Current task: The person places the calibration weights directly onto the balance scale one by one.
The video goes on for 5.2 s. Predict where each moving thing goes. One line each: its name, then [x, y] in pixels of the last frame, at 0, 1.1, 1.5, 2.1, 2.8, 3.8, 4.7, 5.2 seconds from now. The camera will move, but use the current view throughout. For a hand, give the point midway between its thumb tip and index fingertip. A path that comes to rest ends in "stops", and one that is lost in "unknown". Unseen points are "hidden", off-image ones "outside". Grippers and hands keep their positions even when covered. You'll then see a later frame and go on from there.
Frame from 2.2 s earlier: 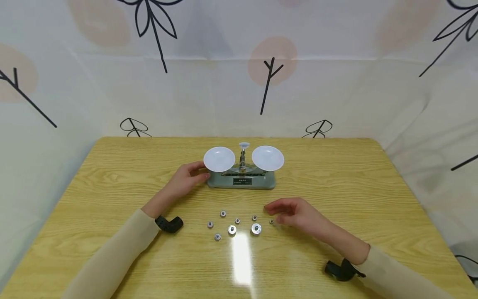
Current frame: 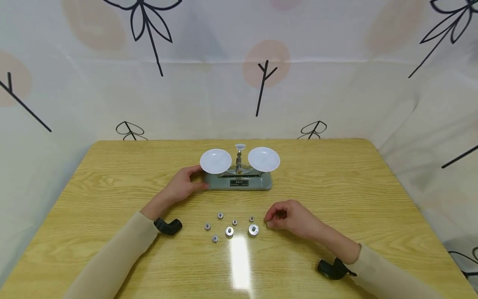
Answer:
tiny silver calibration weight: [269, 223] [270, 219] [272, 208] [271, 193] [269, 166] [259, 156] stops
right hand: [275, 225] [277, 218] [279, 210] [278, 195] [276, 168] [266, 156] [266, 158] [270, 158]

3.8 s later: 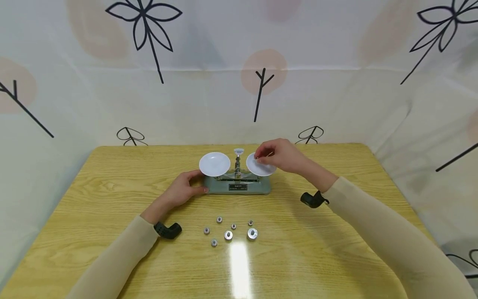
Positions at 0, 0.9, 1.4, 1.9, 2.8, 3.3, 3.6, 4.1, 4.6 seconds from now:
right hand: [264, 160] [264, 162] [268, 162] [274, 171] [268, 214] [258, 236] [257, 239] stops

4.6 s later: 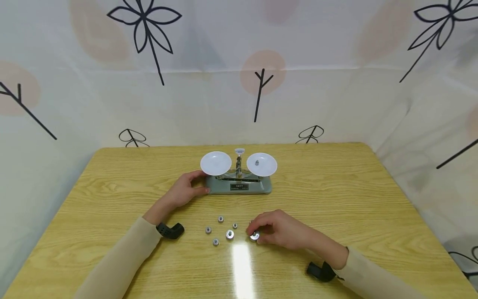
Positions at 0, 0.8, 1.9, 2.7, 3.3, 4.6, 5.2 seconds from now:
large silver calibration weight: [255, 236] [254, 235] [255, 232] [265, 211] [275, 187] [270, 159] [267, 161]
right hand: [259, 241] [259, 240] [260, 235] [270, 215] [280, 192] [276, 160] [273, 162]

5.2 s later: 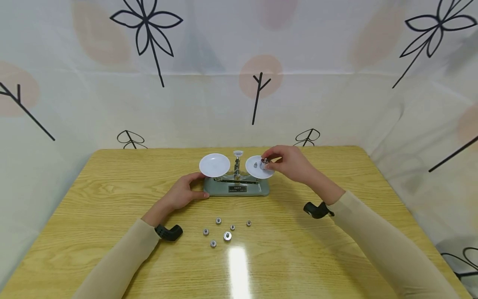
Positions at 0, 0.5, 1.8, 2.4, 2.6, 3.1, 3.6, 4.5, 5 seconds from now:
right hand: [270, 164] [272, 163] [286, 184] [270, 203] [265, 211] [256, 225] [254, 230] [257, 229] [258, 224]

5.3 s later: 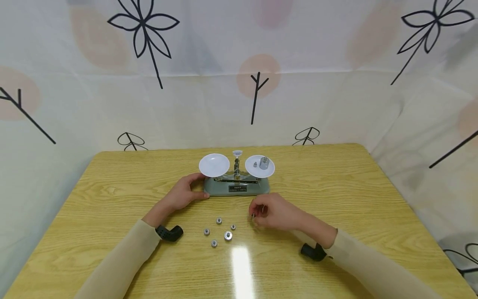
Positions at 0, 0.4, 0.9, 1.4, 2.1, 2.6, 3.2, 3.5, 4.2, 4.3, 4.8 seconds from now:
small silver calibration weight: [253, 216] [257, 206] [264, 192] [267, 176] [265, 170] stops
right hand: [260, 219] [263, 209] [270, 196] [274, 178] [272, 172] [270, 173] [270, 174] [270, 173] [270, 176] [269, 178] [262, 188]

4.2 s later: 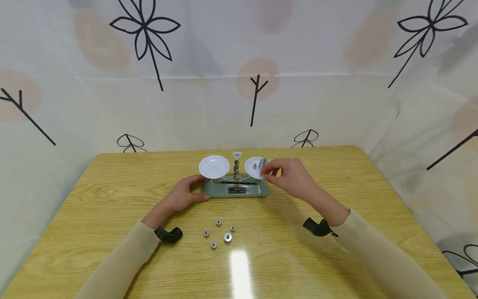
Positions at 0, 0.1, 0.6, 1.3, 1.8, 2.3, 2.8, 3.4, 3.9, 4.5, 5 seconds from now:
medium silver calibration weight: [218, 223] [218, 223] [218, 223] [218, 223] [218, 223] [218, 223] [218, 224] [219, 224] [221, 218] [227, 207] [232, 199]
right hand: [270, 178] [269, 179] [261, 190] [243, 212] [233, 223] [228, 227] [225, 227] [225, 229] [227, 222] [234, 211] [237, 202]

